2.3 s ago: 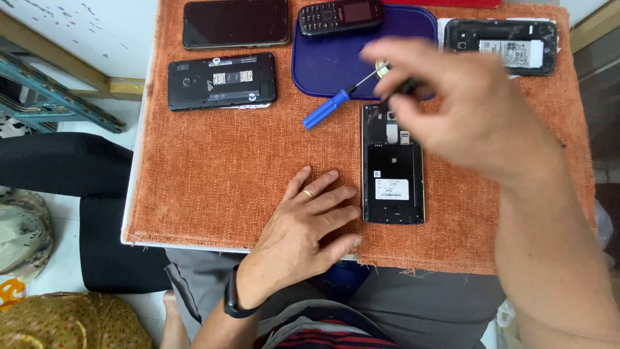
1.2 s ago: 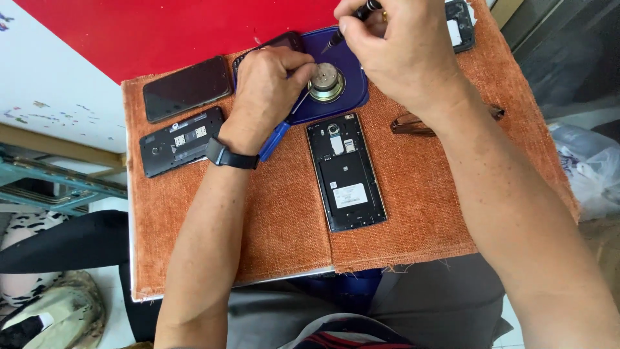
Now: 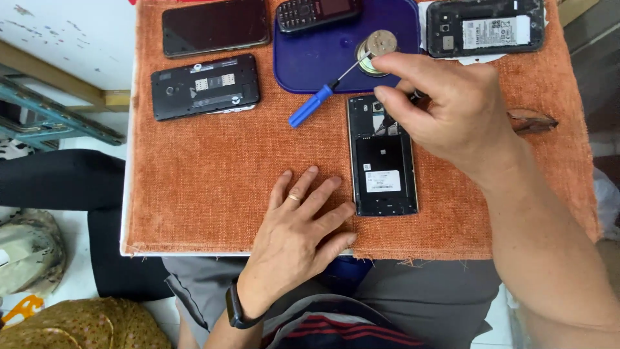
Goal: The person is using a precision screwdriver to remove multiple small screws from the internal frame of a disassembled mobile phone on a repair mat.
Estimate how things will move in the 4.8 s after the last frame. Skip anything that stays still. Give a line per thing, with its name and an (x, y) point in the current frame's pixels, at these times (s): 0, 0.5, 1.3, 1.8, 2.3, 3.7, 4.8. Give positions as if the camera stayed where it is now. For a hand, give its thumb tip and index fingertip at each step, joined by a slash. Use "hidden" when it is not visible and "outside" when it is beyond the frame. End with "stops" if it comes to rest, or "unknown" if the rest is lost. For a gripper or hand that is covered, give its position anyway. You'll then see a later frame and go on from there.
black precision screwdriver: (407, 105) (402, 108) (400, 119) (395, 101) (394, 104) (392, 109) (393, 109)
right hand: (381, 83)/(381, 61) (380, 87)/(376, 68) (383, 108)/(351, 89) (378, 97)/(359, 80) (381, 100)/(356, 88) (395, 107)/(360, 80) (386, 95)/(362, 81)

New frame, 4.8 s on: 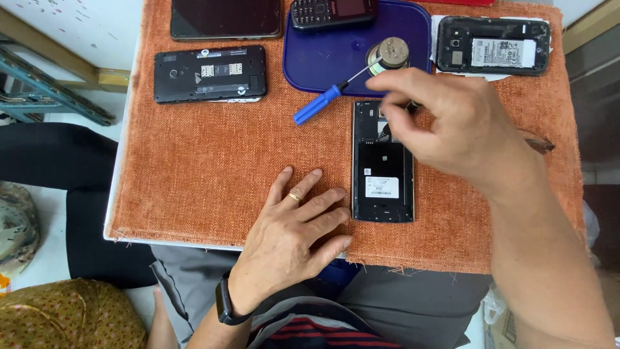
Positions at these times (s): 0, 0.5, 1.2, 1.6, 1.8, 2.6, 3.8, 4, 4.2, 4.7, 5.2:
left hand: (352, 239)/(347, 215) (350, 234)/(347, 216) (351, 233)/(346, 214) (351, 235)/(346, 216) (352, 236)/(346, 217) (350, 237)/(346, 217) outside (326, 232)/(330, 234) (307, 216)/(311, 218) (347, 282)/(348, 266) (336, 219)/(334, 202)
right hand: (396, 102)/(374, 85) (380, 104)/(373, 96) (381, 104)/(377, 90) (390, 109)/(368, 92) (385, 105)/(375, 91) (397, 111)/(367, 92) (403, 100)/(378, 72) (408, 110)/(377, 77) (397, 104)/(380, 75) (397, 110)/(371, 97) (393, 103)/(380, 88)

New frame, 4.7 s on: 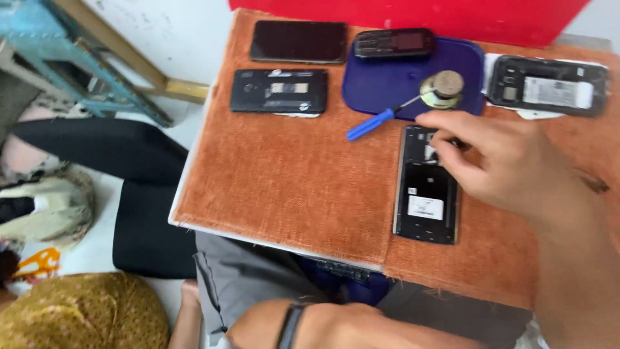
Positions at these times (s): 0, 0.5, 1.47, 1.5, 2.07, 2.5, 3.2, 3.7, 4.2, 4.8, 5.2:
left hand: (401, 282)/(399, 270) (379, 232)/(378, 216) (391, 263)/(386, 195) (393, 266)/(386, 196) (398, 264)/(388, 217) (394, 261)/(399, 222) (394, 260)/(391, 223) (395, 257)/(391, 224) (395, 258)/(391, 223) (396, 260)/(395, 224) (395, 267)/(401, 230)
right hand: (448, 138)/(425, 124) (445, 131)/(435, 117) (433, 138)/(435, 109) (432, 138)/(439, 107) (439, 147)/(420, 107) (440, 144)/(417, 114) (429, 138)/(423, 102) (422, 133)/(439, 115) (447, 136)/(423, 107) (446, 131)/(425, 112) (452, 129)/(448, 123)

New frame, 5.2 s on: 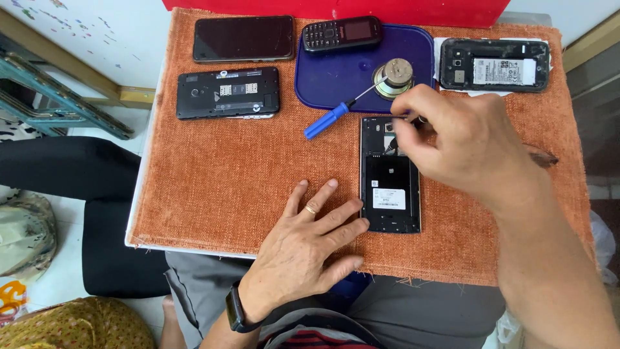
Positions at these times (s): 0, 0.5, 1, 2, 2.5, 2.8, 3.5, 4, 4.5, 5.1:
black precision screwdriver: (411, 127) (407, 130) (408, 133) (407, 134) (410, 133) (407, 135) (405, 141) (408, 131) (404, 137) (410, 131)
left hand: (363, 260)/(367, 222) (368, 289)/(362, 194) (369, 272)/(366, 212) (371, 267)/(363, 212) stops
right hand: (405, 116)/(400, 110) (404, 123)/(377, 91) (400, 122)/(397, 119) (384, 121)/(378, 102) (393, 119)/(377, 101) (383, 120)/(377, 106) (385, 117)/(367, 115) (388, 117)/(380, 100) (396, 125)/(366, 107) (402, 122)/(387, 93)

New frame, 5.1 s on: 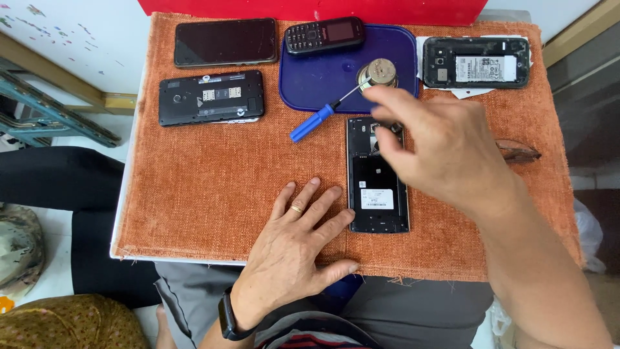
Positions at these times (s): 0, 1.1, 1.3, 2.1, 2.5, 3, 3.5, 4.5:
black precision screwdriver: (393, 130) (391, 132) (390, 144) (390, 136) (388, 134) (388, 138) (396, 127) (394, 130)
right hand: (385, 122)/(368, 93) (363, 122)/(367, 108) (376, 131)/(345, 119) (380, 136)/(348, 103) (380, 126)/(348, 100) (375, 129)/(349, 104) (377, 114)/(372, 91) (375, 127)/(365, 102)

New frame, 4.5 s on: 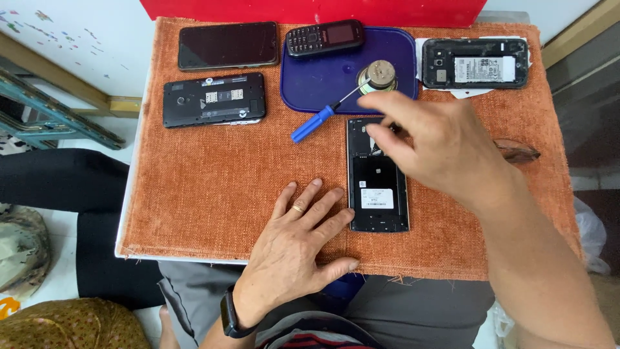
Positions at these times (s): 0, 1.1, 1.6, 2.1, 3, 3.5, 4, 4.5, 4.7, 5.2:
left hand: (359, 265)/(351, 212) (363, 280)/(355, 218) (359, 266)/(354, 219) (356, 265)/(353, 219) (370, 290)/(366, 215) (368, 276)/(362, 217) (365, 275)/(362, 219) (365, 273)/(361, 220) (366, 271)/(361, 221) (365, 268)/(360, 220)
right hand: (374, 128)/(364, 102) (377, 120)/(365, 98) (382, 133)/(352, 105) (377, 126)/(365, 108) (384, 131)/(354, 108) (376, 129)/(360, 117) (381, 117)/(380, 93) (384, 128)/(356, 108) (379, 124)/(374, 103) (386, 127)/(361, 106)

